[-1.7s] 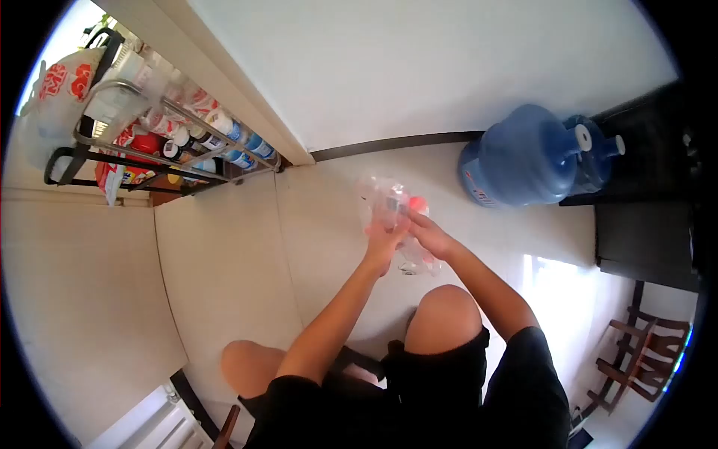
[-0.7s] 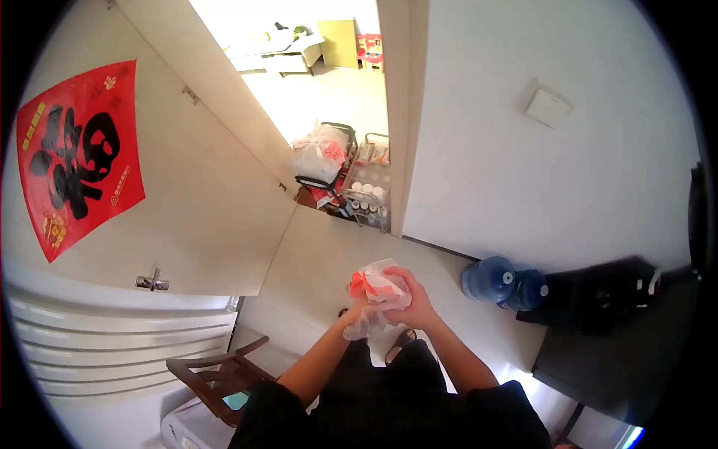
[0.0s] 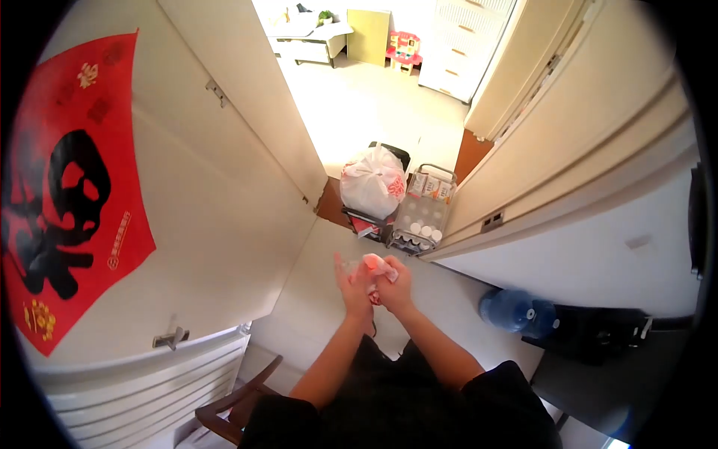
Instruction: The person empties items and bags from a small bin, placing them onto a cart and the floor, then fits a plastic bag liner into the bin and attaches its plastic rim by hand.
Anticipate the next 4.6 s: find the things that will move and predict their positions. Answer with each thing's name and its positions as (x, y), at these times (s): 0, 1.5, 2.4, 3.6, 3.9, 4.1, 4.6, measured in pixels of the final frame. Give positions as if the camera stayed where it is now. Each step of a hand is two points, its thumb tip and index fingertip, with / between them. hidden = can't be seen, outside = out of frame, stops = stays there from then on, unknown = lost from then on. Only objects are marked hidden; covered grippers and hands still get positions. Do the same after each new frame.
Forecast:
red and white plastic bag: (374, 273) (338, 236) (364, 168) (383, 85) (385, 68) (385, 62) (392, 48)
black rolling cart with a white bag: (374, 191) (376, 203) (389, 150) (392, 82) (390, 68) (386, 62) (379, 52)
left hand: (365, 265)/(361, 253) (340, 213)/(342, 223) (361, 149)/(366, 159) (377, 71)/(380, 80) (378, 57)/(382, 66) (377, 51)/(383, 59) (383, 39)/(390, 43)
right hand: (379, 271)/(376, 269) (381, 217)/(378, 220) (393, 159)/(391, 168) (403, 73)/(405, 83) (403, 55)/(406, 65) (402, 46)/(405, 56) (405, 37)/(406, 44)

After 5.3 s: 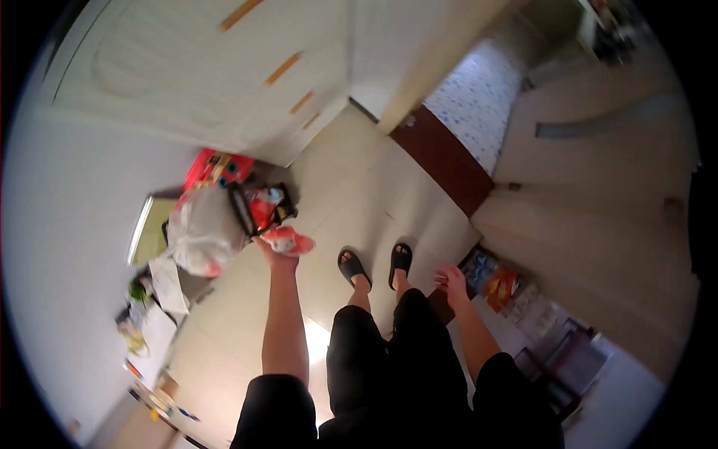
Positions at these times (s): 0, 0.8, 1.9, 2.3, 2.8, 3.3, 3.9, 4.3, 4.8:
red and white plastic bag: (288, 241) (510, 329) (490, 304) (438, 262) (337, 197) (307, 179) (505, 178) (591, 84) (579, 4)
clear rolling cart with chrome handles: (516, 297) (521, 309) (504, 284) (467, 242) (385, 179) (351, 155) (370, 147) (370, 147) hidden
left hand: (253, 236)/(276, 219) (525, 314)/(521, 309) (499, 282)/(499, 280) (446, 233)/(447, 232) (338, 162)/(340, 160) (289, 141)/(291, 137) (489, 146)/(501, 150) (568, 64)/(569, 68) (579, 4)/(583, 16)
right hand: (446, 264)/(443, 263) (539, 337)/(539, 338) (525, 315)/(521, 315) (496, 280)/(492, 281) (426, 217)/(423, 220) (385, 194)/(385, 197) (551, 187)/(555, 160) (601, 89)/(606, 69) outside

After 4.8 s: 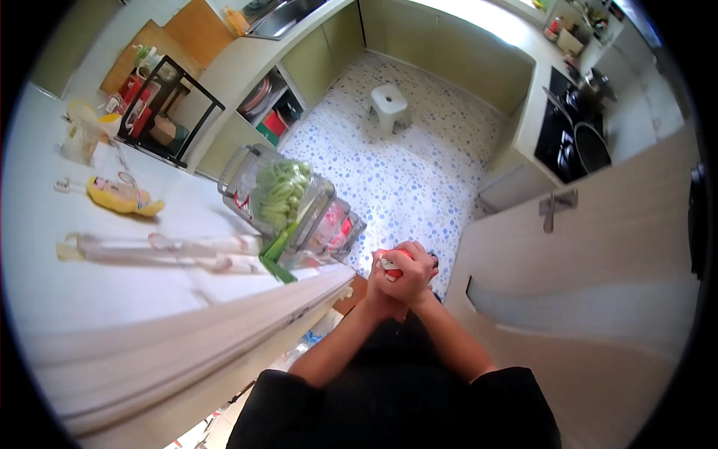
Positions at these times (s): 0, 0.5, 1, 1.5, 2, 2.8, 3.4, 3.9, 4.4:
red and white plastic bag: (393, 265) (414, 130) (339, 79) (283, 89) (281, 131) (299, 138) (305, 134) (309, 141) (310, 141)
small cream bin: hidden (260, 183) (260, 183) (260, 183) (260, 183) (258, 177) (285, 161) (301, 148) (301, 148)
red plastic bin rim: hidden (261, 182) (261, 182) (261, 182) (261, 182) (261, 182) (288, 166) (306, 149) (296, 143)
left hand: (397, 259)/(425, 250) (366, 161)/(382, 163) (332, 123)/(337, 125) (277, 88)/(276, 94) (274, 139)/(277, 140) (294, 140)/(299, 149) (299, 138)/(299, 147) (302, 145)/(301, 151) (303, 145)/(302, 151)
right hand: (383, 267)/(387, 258) (404, 128)/(409, 128) (333, 79)/(335, 81) (280, 88)/(283, 93) (275, 130)/(277, 135) (267, 171)/(271, 173) (291, 154)/(296, 155) (295, 139)/(296, 137) (292, 130)/(292, 129)

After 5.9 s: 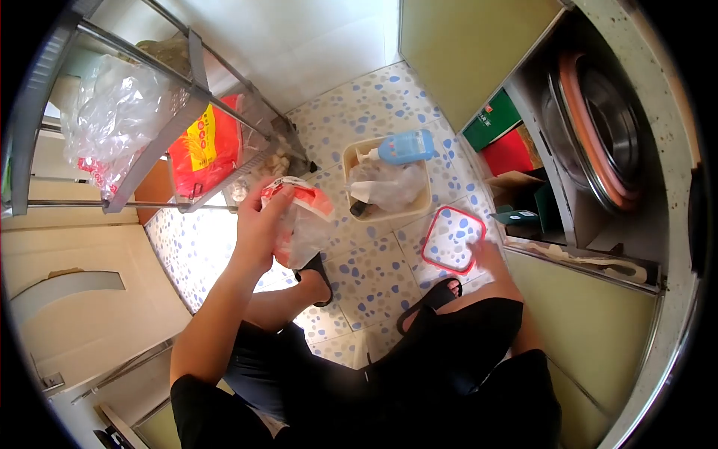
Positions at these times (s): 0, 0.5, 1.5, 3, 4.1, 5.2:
red and white plastic bag: (300, 219) (296, 208) (300, 208) (386, 179) (361, 192) (361, 192)
small cream bin: (386, 180) (386, 180) (386, 180) (386, 180) (384, 177) (364, 193)
blue pump bottle: (404, 147) (404, 147) (404, 147) (404, 147) (404, 147) (416, 115)
glass bottle with black cap: (363, 203) (370, 190) (387, 157) (467, 209) (453, 178) (465, 199)
clear plastic wrapper with white label: (386, 185) (386, 185) hidden (419, 167) hidden hidden
left hand: (286, 189)/(287, 178) (270, 176)/(273, 166) (281, 191)/(276, 176) (404, 195)/(407, 168) (353, 180)/(351, 164) (329, 196)/(330, 191)
right hand: (467, 249)/(470, 249) (363, 207)/(358, 204) (393, 157)/(395, 135) (488, 213)/(493, 199) (458, 180)/(464, 168) (418, 142)/(430, 124)

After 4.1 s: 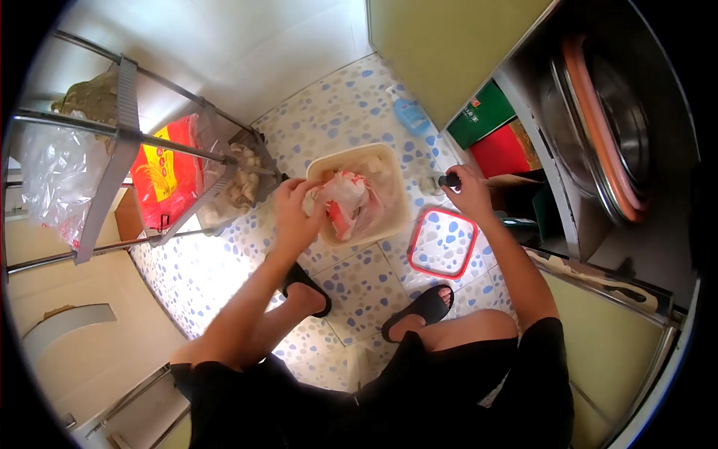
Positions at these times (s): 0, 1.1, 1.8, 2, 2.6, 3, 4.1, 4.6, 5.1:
small cream bin: (357, 195) (340, 209) (340, 202) (339, 202) (332, 227) stops
blue pump bottle: (409, 114) (403, 124) (412, 156) (417, 177) (356, 189) (254, 243) (134, 318) (41, 328) hidden
glass bottle with black cap: (439, 182) (453, 203) (453, 203) (453, 203) (453, 203) (450, 208) (228, 264) (97, 261) (26, 281)
left hand: (320, 203)/(317, 184) (299, 217)/(301, 210) (298, 213)/(301, 207) (298, 212)/(301, 207) (350, 216)/(319, 168) (253, 262)/(238, 230) (88, 358)/(115, 246) unknown
right hand: (443, 187)/(449, 173) (397, 143)/(409, 121) (399, 162)/(413, 149) (400, 178)/(414, 168) (349, 158)/(353, 132) (463, 213)/(468, 185) (42, 177)/(60, 185) (93, 370)/(30, 286) unknown

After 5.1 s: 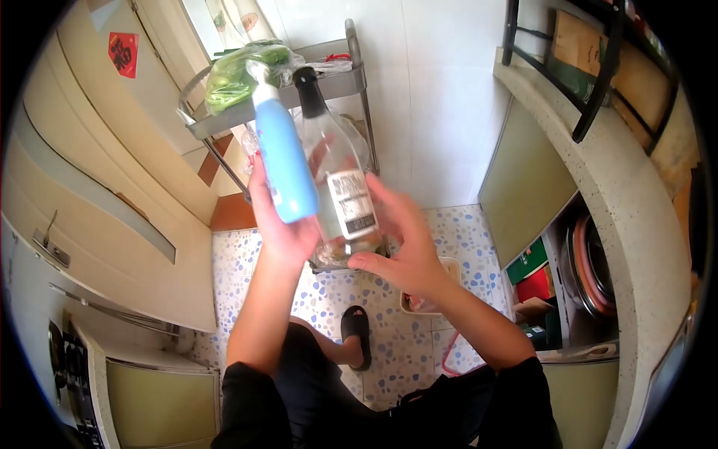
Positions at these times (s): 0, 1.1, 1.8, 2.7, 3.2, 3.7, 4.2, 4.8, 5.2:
blue pump bottle: (284, 155) (315, 35) (296, 78) (296, 78) (296, 78) (296, 78) (296, 78) (296, 78) hidden
glass bottle with black cap: (340, 180) (324, 65) (331, 63) (331, 63) hidden hidden hidden hidden hidden
clear plastic bag: (318, 148) (318, 148) (318, 148) (390, 241) (404, 288) (410, 276) (409, 256) (361, 298) (360, 283)
left hand: (257, 156)/(304, 136) (306, 27)/(313, 41) (291, 79)/(288, 59) (357, 248)/(362, 245) (403, 279)/(398, 240) (377, 251)/(375, 245) (372, 235)/(379, 238) (385, 275)/(383, 264) (404, 263)/(407, 271)
right hand: (349, 262)/(372, 179) (429, 239)/(428, 227) (428, 242)/(426, 230) (448, 236)/(443, 226) (406, 241)/(405, 241) (465, 260)/(465, 256) (449, 260)/(444, 256) (461, 269)/(452, 281) (461, 273)/(455, 282)

